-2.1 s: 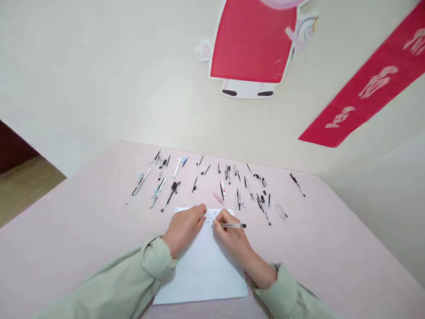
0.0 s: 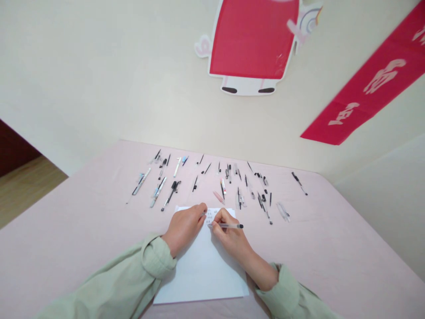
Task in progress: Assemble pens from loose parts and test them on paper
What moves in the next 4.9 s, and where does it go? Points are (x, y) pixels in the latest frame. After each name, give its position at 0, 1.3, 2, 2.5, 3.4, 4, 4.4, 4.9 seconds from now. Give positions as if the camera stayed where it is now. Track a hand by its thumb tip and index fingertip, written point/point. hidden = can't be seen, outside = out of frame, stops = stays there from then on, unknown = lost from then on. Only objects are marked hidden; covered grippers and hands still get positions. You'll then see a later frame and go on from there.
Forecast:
clear pen with black end: (227, 226) (229, 225) (243, 217) (237, 218) (234, 211) (233, 213) (232, 212) (224, 206)
left hand: (203, 217)/(205, 215) (203, 217)/(206, 215) (203, 210)/(204, 203) (209, 207)/(207, 201) (209, 206)/(211, 202) (213, 206)/(215, 208) (213, 206)/(215, 208) (209, 201)/(206, 206)
right hand: (215, 224)/(218, 228) (216, 224)/(219, 228) (228, 208)/(225, 207) (226, 212)/(224, 209) (225, 210)/(217, 209) (229, 206)/(226, 212) (229, 205)/(226, 213) (231, 202)/(227, 207)

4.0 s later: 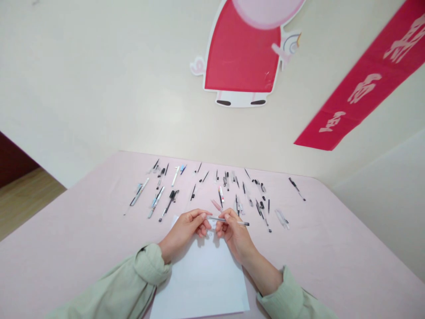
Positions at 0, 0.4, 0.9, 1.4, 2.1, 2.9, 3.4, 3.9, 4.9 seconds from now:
clear pen with black end: (228, 221) (228, 220) (219, 214) (247, 203) (306, 193) (299, 190) stops
left hand: (210, 214)/(212, 216) (210, 215)/(213, 217) (205, 209)/(203, 215) (207, 208)/(208, 208) (210, 211)/(213, 219) (212, 213)/(214, 220) (213, 215)/(215, 224) (213, 216)/(215, 225) (209, 214)/(212, 220)
right hand: (225, 214)/(223, 220) (225, 213)/(223, 221) (227, 210)/(224, 215) (255, 212)/(251, 213) (312, 201)/(308, 198) (311, 195)/(310, 193) (245, 181)/(243, 181) (233, 176)/(236, 173) (239, 173)/(236, 179)

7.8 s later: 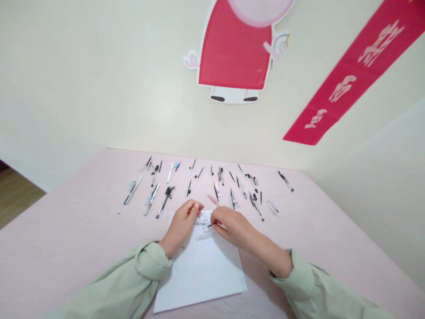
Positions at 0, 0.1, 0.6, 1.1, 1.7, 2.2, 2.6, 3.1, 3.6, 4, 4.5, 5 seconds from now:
frosted translucent pen cap: (205, 236) (205, 236) (205, 236) (205, 236) (205, 236) (205, 236) (205, 236) (205, 236) (208, 237) (213, 245) stops
small black pen tip piece: (210, 226) (211, 225) (209, 231) (209, 231) (209, 231) (209, 231) (209, 231) (209, 231) (209, 231) (209, 231) (208, 236) (205, 225)
black ink refill: (232, 176) (232, 176) (232, 176) (231, 174) (232, 184) (215, 229) (218, 230) stops
left hand: (200, 205)/(203, 210) (200, 205)/(203, 211) (201, 205)/(203, 210) (201, 204)/(203, 210) (199, 203)/(202, 209) (198, 201)/(201, 206) (190, 213)/(195, 212) (187, 229)/(192, 228) (188, 231)/(196, 229) (191, 228)/(192, 230) (196, 227)/(197, 229) (196, 227)/(200, 223)
right hand: (218, 224)/(214, 226) (218, 224)/(213, 226) (233, 197)/(231, 199) (234, 177)/(233, 177) (234, 186)/(235, 189) (219, 219)/(218, 220) (221, 220)/(219, 220) (225, 226)/(221, 227) (217, 237)/(212, 235) (220, 232)/(216, 233) (214, 236)/(212, 236) (211, 229)/(208, 227)

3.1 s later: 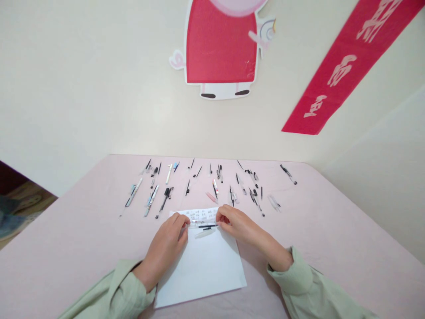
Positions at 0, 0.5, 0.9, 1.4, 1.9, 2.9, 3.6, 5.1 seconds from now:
frosted translucent pen cap: (205, 233) (203, 235) (199, 243) stops
small black pen tip piece: (207, 229) (207, 229) (207, 229) (206, 234) (201, 223) (201, 222) (199, 226) (193, 221)
left hand: (185, 229)/(190, 228) (186, 231)/(194, 228) (188, 227)/(189, 229) (192, 226)/(193, 228) (192, 226)/(196, 222) (195, 224)/(195, 223) (196, 227)/(199, 226) (192, 223)/(193, 223)
right hand: (223, 224)/(218, 225) (215, 235)/(210, 233) (217, 230)/(213, 231) (212, 234)/(209, 234) (208, 228)/(204, 226) (206, 224)/(202, 224) (203, 227)/(198, 227) (211, 221)/(209, 220)

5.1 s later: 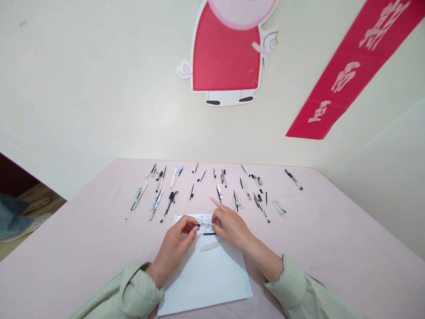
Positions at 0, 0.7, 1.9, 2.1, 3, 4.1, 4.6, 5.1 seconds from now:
small black pen tip piece: (198, 225) (198, 225) (202, 228) (202, 229) (201, 230) (215, 220) stops
left hand: (197, 227)/(198, 227) (197, 228)/(199, 227) (200, 230)/(202, 229) (201, 230)/(203, 231) (200, 229)/(201, 229) (214, 220)/(213, 222) stops
right hand: (216, 225)/(214, 224) (212, 222)/(209, 223) (207, 230)/(205, 231) (206, 231)/(204, 231) (206, 231)/(204, 231) (220, 223)/(217, 219) (219, 222)/(218, 222) (219, 223)/(217, 223)

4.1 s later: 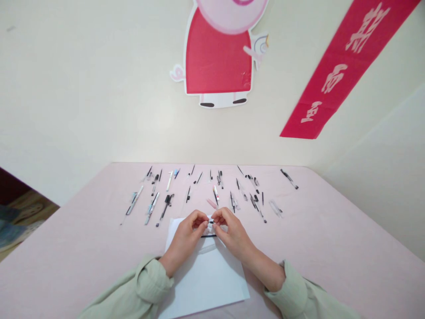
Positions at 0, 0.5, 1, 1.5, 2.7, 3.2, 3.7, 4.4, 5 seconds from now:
clear pen barrel: hidden hidden hidden hidden (213, 225) (205, 220) (206, 220) (197, 206) (198, 217)
small black pen tip piece: (211, 222) (210, 222) (210, 222) (210, 222) (216, 216) (219, 211) (219, 212) (214, 216) (211, 217)
left hand: (210, 222)/(209, 224) (210, 223)/(207, 225) (209, 222)/(207, 224) (210, 222)/(208, 224) (206, 228)/(212, 224) (200, 218)/(201, 218) (200, 218)/(203, 216) (204, 215)/(202, 214) (207, 216)/(207, 215)
right hand: (216, 226)/(212, 222) (215, 224)/(213, 225) (215, 225)/(213, 225) (215, 225)/(212, 225) (220, 219)/(218, 219) (223, 214)/(223, 215) (224, 214)/(223, 216) (219, 220)/(217, 222) (216, 220)/(214, 220)

